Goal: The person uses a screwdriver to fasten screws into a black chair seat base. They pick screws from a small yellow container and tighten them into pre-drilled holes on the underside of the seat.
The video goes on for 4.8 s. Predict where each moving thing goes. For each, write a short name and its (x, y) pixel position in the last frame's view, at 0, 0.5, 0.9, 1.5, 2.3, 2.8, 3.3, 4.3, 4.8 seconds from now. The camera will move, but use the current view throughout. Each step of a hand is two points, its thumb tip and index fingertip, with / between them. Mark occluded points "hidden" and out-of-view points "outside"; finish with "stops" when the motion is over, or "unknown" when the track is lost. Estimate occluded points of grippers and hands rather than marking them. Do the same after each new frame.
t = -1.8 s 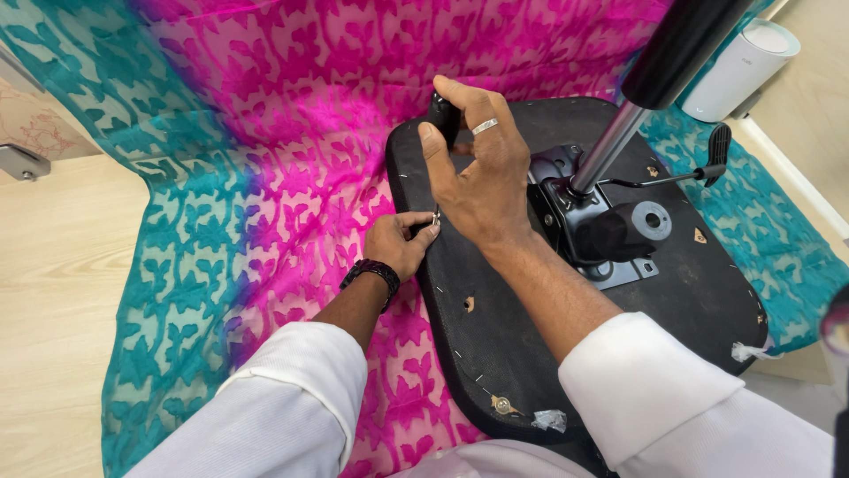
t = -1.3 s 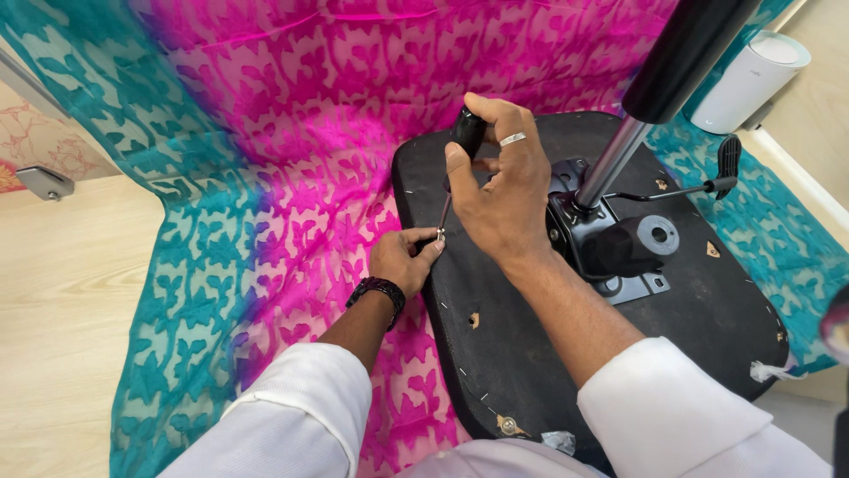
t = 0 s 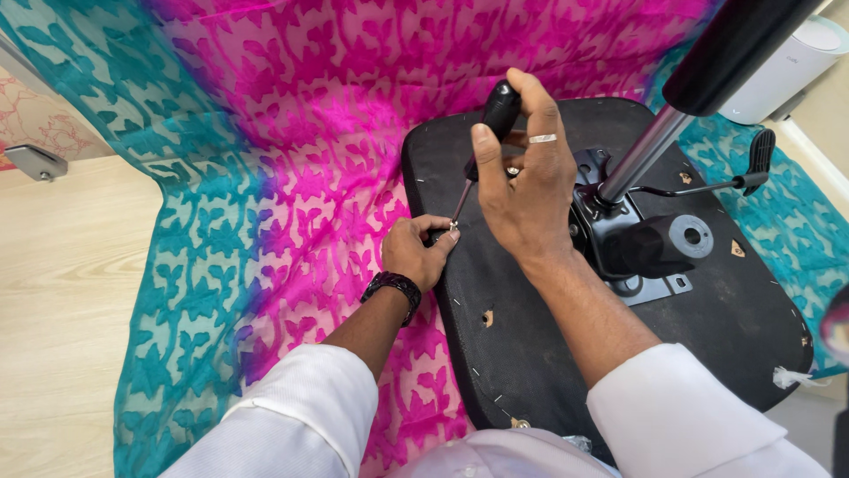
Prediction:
right hand: (481, 126)/(513, 75) (490, 127)/(522, 70) (477, 126)/(510, 69) (450, 151)/(481, 95) (471, 136)/(503, 85) (462, 151)/(501, 89) (467, 140)/(501, 82) (466, 157)/(500, 89) (475, 142)/(520, 79)

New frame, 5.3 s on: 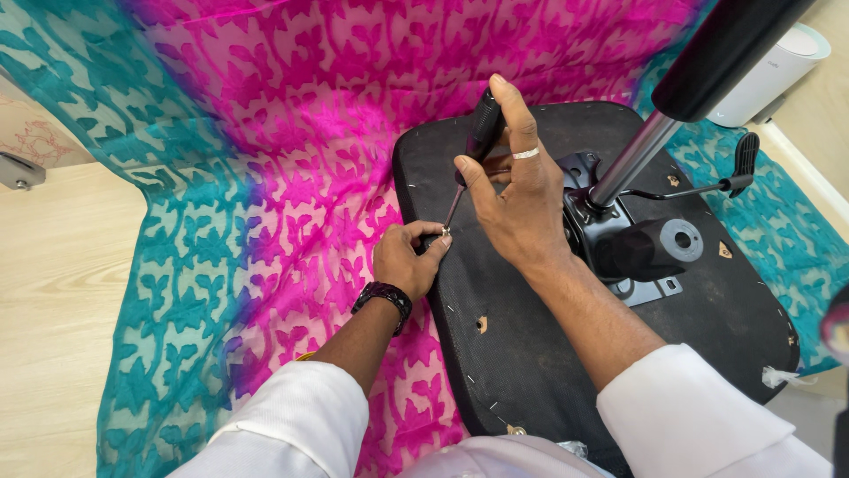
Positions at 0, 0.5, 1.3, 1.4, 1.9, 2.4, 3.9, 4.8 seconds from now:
black-handled screwdriver: (475, 151) (481, 150) (477, 151) (476, 151) (468, 148) (460, 149) stops
right hand: (462, 161)/(499, 86) (472, 151)/(510, 83) (465, 149)/(498, 82) (465, 151)/(496, 84) (465, 145)/(485, 76) (451, 147)/(467, 81) (440, 148)/(459, 81) (436, 149)/(459, 86)

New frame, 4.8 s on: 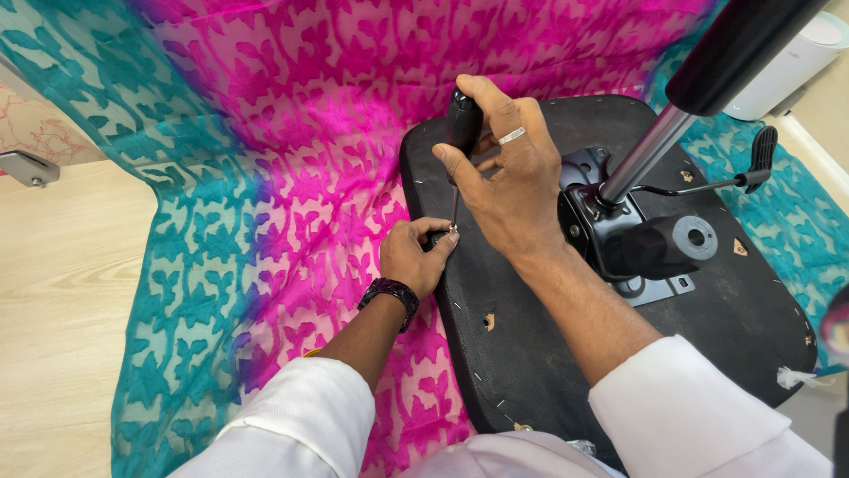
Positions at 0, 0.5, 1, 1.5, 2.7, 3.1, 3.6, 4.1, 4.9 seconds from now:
right hand: (441, 147)/(463, 83) (455, 148)/(474, 91) (444, 148)/(474, 86) (457, 143)/(490, 79) (459, 134)/(484, 83) (461, 142)/(481, 81) (457, 144)/(490, 84) (466, 141)/(489, 85) (467, 134)/(488, 88)

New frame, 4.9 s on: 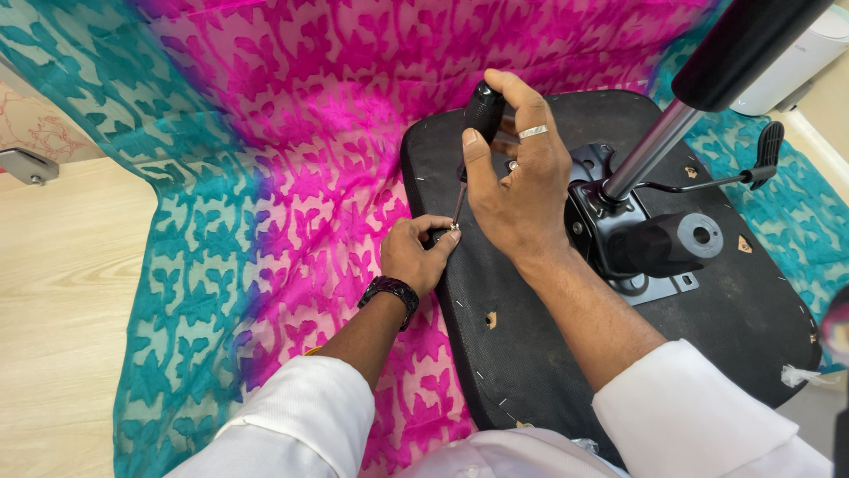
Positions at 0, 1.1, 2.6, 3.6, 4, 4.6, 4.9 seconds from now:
right hand: (469, 130)/(491, 83) (455, 145)/(476, 83) (471, 141)/(500, 76) (478, 141)/(517, 75) (477, 138)/(515, 73) (461, 139)/(492, 85) (464, 138)/(500, 85)

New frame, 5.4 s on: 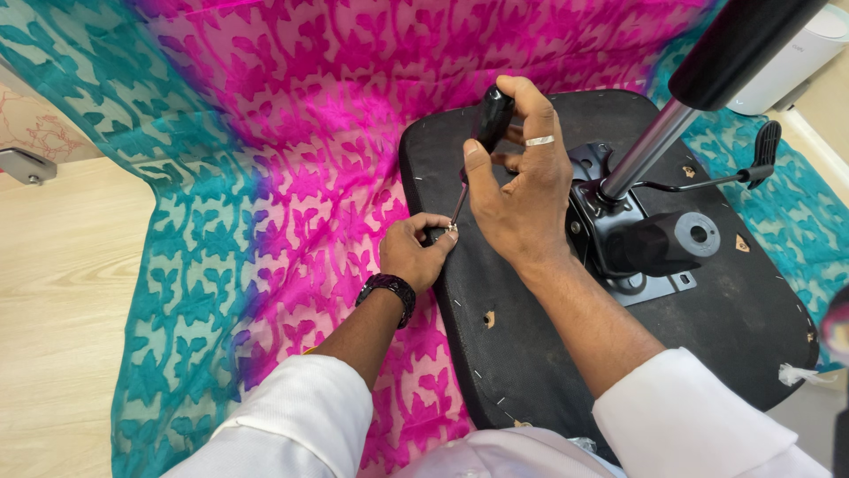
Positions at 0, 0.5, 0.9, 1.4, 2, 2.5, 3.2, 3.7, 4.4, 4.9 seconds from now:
black-handled screwdriver: (480, 149) (475, 150) (471, 151) (469, 150) (461, 151) (469, 154) (467, 158) (456, 161) (470, 163) (458, 163)
right hand: (471, 143)/(501, 83) (461, 143)/(491, 88) (454, 146)/(482, 84) (455, 152)/(482, 85) (463, 156)/(479, 83) (470, 148)/(492, 85) (463, 141)/(486, 95) (448, 160)/(467, 109) (469, 145)/(490, 101) (452, 149)/(467, 112)

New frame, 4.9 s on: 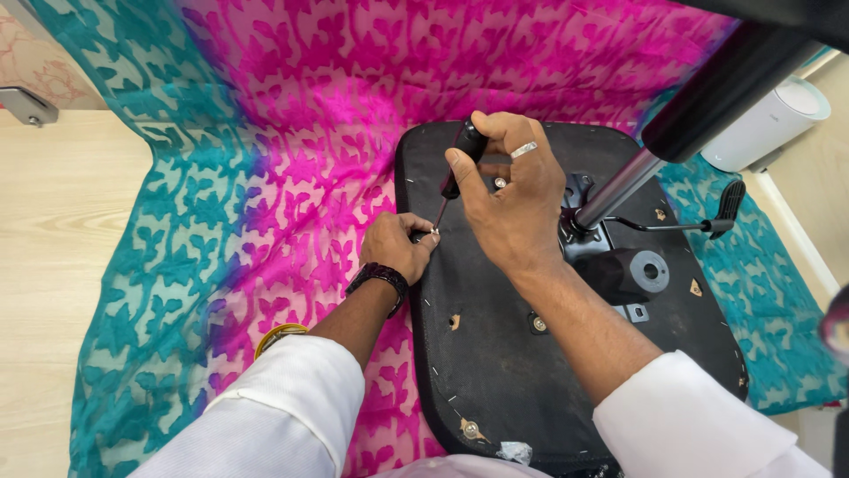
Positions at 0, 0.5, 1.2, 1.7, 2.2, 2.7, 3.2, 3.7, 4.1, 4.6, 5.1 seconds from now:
right hand: (454, 154)/(474, 122) (463, 152)/(493, 124) (468, 152)/(488, 119) (458, 154)/(489, 119) (458, 154)/(480, 117) (467, 155)/(484, 119) (466, 157)/(493, 130) (471, 152)/(487, 121) (459, 152)/(483, 124) (458, 163)/(487, 125) (453, 162)/(478, 127)

